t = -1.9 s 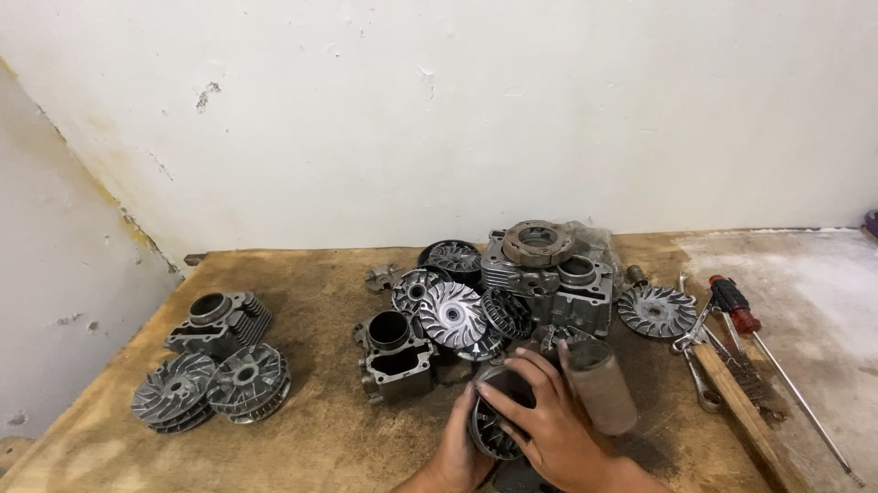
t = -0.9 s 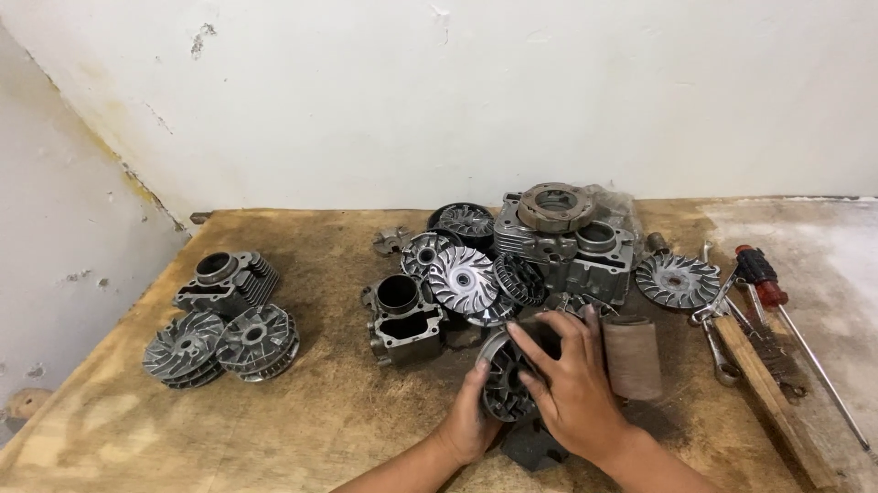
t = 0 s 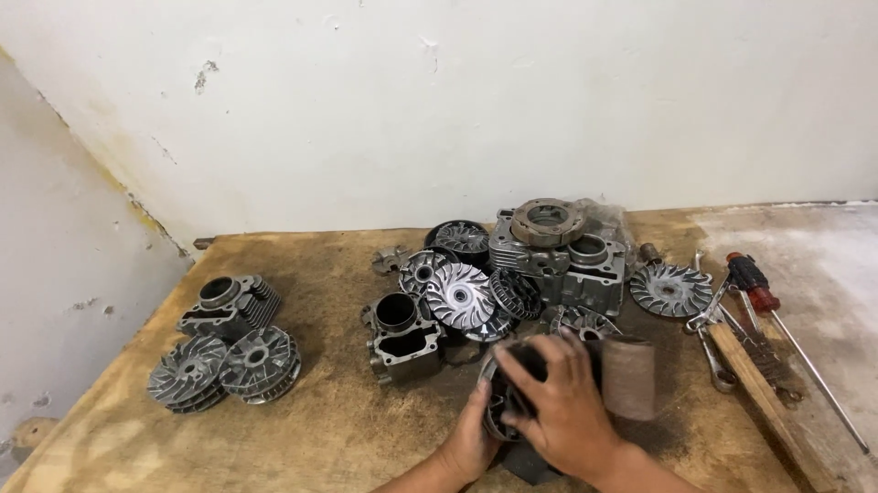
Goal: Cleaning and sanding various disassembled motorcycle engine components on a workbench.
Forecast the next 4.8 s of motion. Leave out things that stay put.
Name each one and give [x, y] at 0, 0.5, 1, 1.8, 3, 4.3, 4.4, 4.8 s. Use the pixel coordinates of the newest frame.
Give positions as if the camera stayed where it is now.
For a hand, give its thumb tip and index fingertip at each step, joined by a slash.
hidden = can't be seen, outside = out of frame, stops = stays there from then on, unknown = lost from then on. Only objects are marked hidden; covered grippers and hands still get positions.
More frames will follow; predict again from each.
round metal variator pulley: [502, 393] [505, 396] [510, 392] [502, 386] [495, 382] [491, 380] stops
rolled strip of sandpaper: [620, 377] [624, 378] [646, 370] [652, 372] [642, 371] stops
left hand: [486, 380]/[523, 351] [484, 376]/[525, 354] [480, 375]/[518, 347] [485, 389]/[510, 365] [464, 375]/[499, 350] [454, 373]/[492, 348] [453, 371]/[494, 349] [449, 372]/[489, 340]
right hand: [503, 409]/[498, 346] [503, 413]/[493, 363] [533, 379]/[531, 326] [530, 379]/[532, 325] [521, 416]/[514, 347] [527, 410]/[511, 351] stops

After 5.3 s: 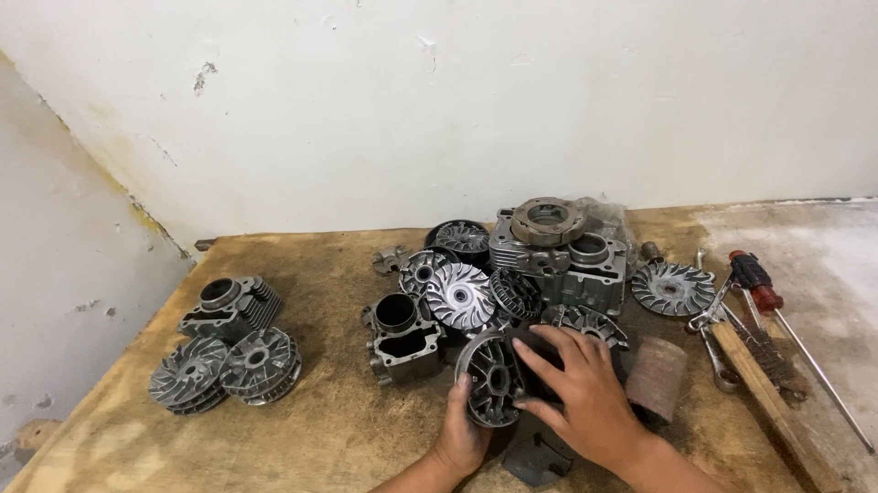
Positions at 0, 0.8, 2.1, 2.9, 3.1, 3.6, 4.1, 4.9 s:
round metal variator pulley: [492, 379] [492, 380] [474, 370] [480, 368] [480, 371] [477, 369] [473, 367] [503, 391]
rolled strip of sandpaper: [646, 377] [658, 382] [637, 378] [660, 366] [649, 372] [622, 379] [631, 374] [639, 379]
left hand: [465, 375]/[495, 340] [459, 372]/[496, 338] [439, 363]/[474, 338] [434, 357]/[481, 336] [434, 359]/[481, 333] [429, 357]/[484, 339] [422, 355]/[472, 334] [488, 403]/[510, 341]
right hand: [518, 405]/[515, 343] [527, 388]/[527, 334] [518, 427]/[498, 369] [536, 408]/[518, 351] [530, 418]/[509, 364] [515, 440]/[490, 390] [516, 429]/[493, 385] [520, 402]/[516, 347]

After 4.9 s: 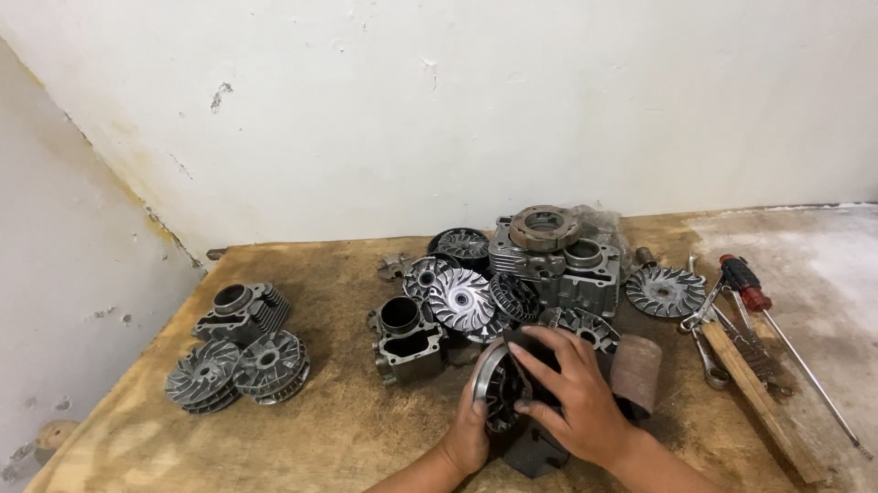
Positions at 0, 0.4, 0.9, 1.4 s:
rolled strip of sandpaper: [628, 374] [635, 368] [647, 368] [612, 358]
left hand: [484, 396]/[506, 341] [496, 392]/[510, 336] [518, 411]/[514, 346] [518, 419]/[518, 352]
right hand: [517, 398]/[511, 345] [520, 398]/[507, 355] [536, 386]/[517, 346] [521, 400]/[499, 367]

